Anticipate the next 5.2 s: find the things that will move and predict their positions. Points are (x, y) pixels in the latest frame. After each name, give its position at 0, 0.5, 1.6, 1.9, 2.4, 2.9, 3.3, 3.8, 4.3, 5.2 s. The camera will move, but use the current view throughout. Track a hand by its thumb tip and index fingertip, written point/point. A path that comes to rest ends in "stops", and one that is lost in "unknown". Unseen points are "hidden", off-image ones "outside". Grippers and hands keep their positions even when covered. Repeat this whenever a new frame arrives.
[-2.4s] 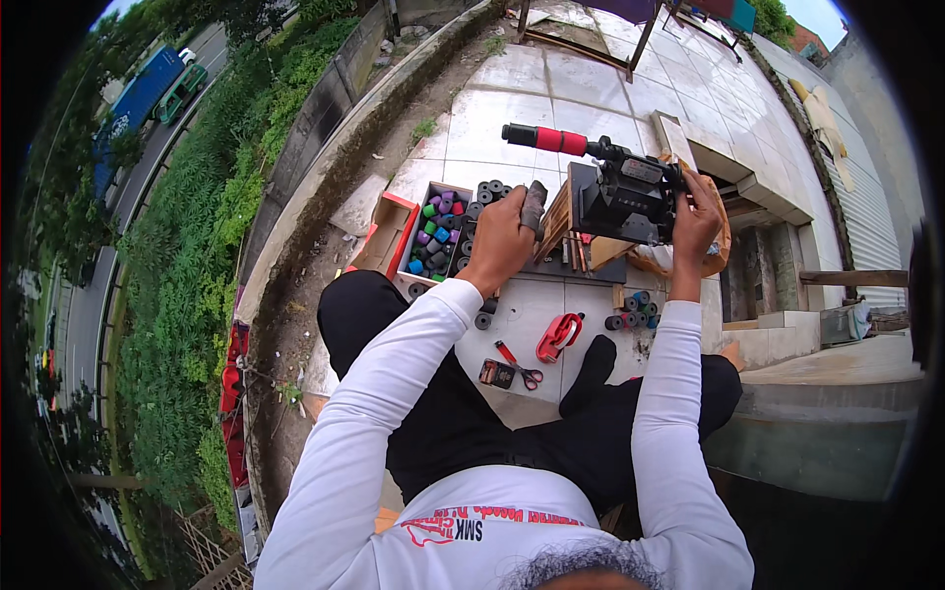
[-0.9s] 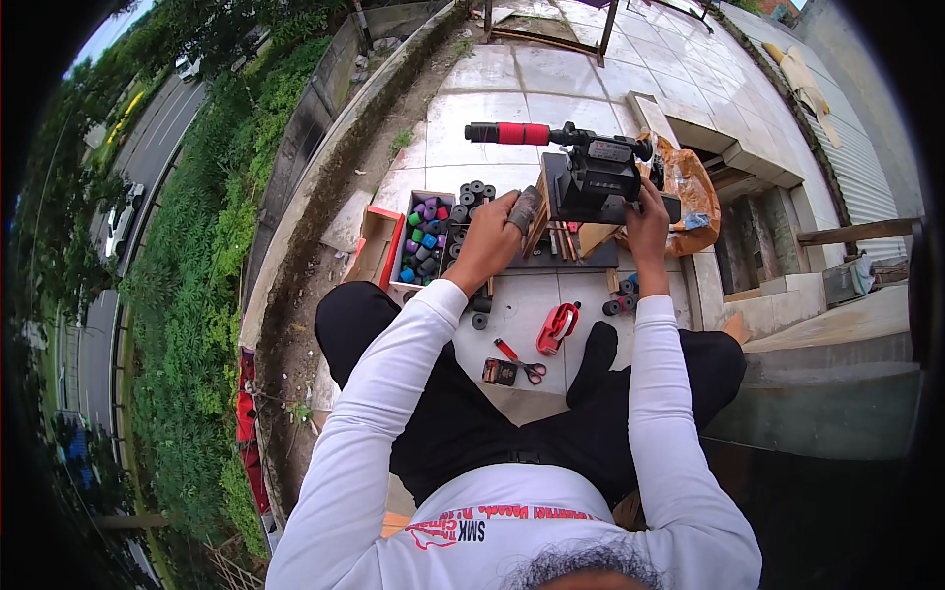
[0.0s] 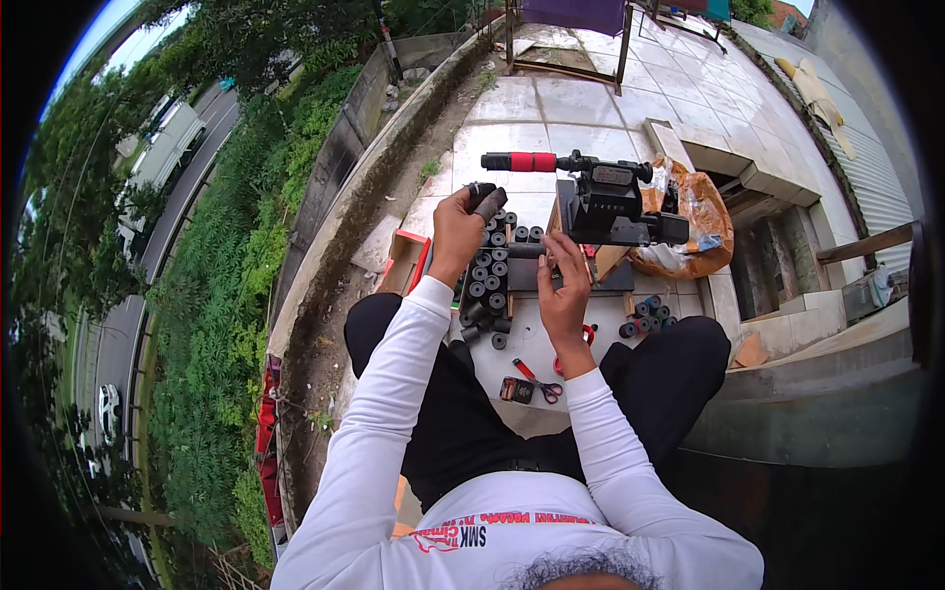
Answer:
left hand: (500, 196)/(496, 190) (459, 233)/(452, 224) (499, 235)/(504, 228) (497, 249)/(500, 241) (342, 204)/(352, 206) (501, 155)/(506, 153) (502, 152)/(499, 160) (503, 161)/(505, 160) (509, 156)/(506, 160) (504, 151)/(504, 149)
right hand: (545, 259)/(547, 237) (502, 195)/(511, 188) (518, 270)/(520, 262) (516, 178)/(509, 179) (508, 220)/(497, 218) (518, 223)/(514, 221) (516, 218)/(511, 217) (514, 220)/(510, 218) (517, 229)/(515, 224) (526, 243)/(526, 232)

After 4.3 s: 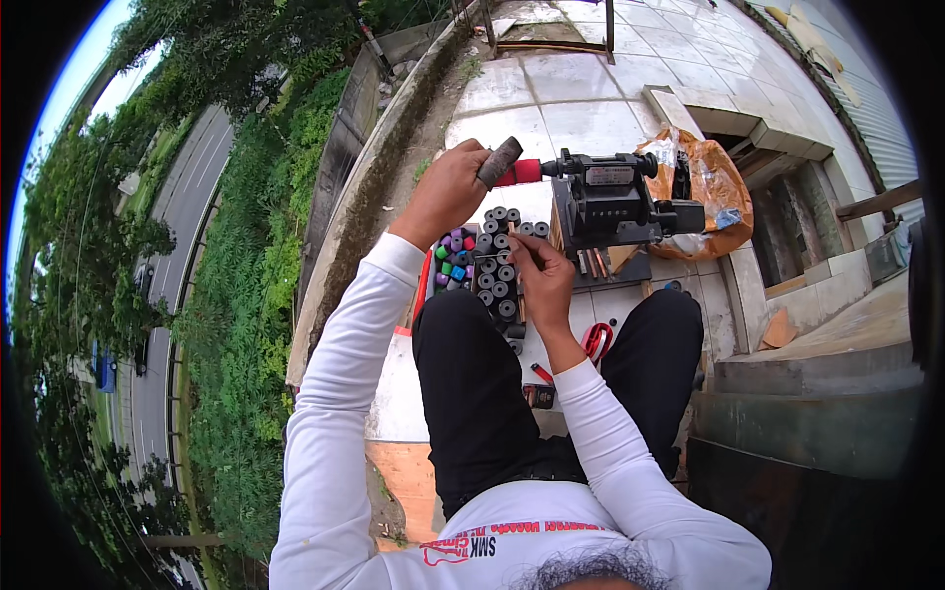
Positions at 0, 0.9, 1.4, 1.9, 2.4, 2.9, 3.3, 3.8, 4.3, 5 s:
left hand: (490, 165)/(489, 169) (484, 160)/(485, 156) (485, 160)/(488, 162) (484, 164)/(487, 162) (489, 158)/(491, 165) (494, 152)/(492, 176) (494, 151)/(493, 177) (488, 163)/(489, 173) (508, 140)/(485, 178) (503, 142)/(484, 175)
right hand: (512, 243)/(510, 236) (523, 258)/(522, 245) (529, 258)/(529, 249) (526, 256)/(529, 249) (495, 242)/(503, 243) (487, 224)/(494, 224) (489, 221)/(496, 221) (505, 251)/(504, 249) (506, 236)/(508, 229) (503, 229)/(511, 224)

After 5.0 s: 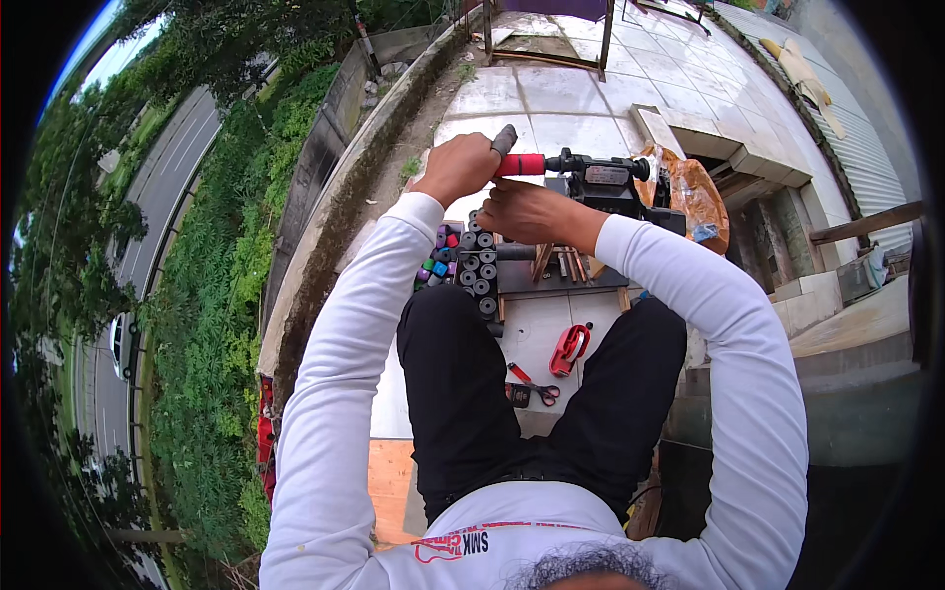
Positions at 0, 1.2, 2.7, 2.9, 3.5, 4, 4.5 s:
left hand: (506, 138)/(483, 169) (465, 193)/(471, 179) (492, 150)/(493, 155) (493, 146)/(491, 156) (493, 155)/(493, 156) (516, 137)/(485, 173) (500, 155)/(490, 178)
right hand: (495, 223)/(503, 219) (508, 269)/(521, 260) (503, 203)/(511, 208) (494, 217)/(504, 223) (486, 227)/(490, 224) (486, 217)/(491, 216) (455, 287)/(458, 280)

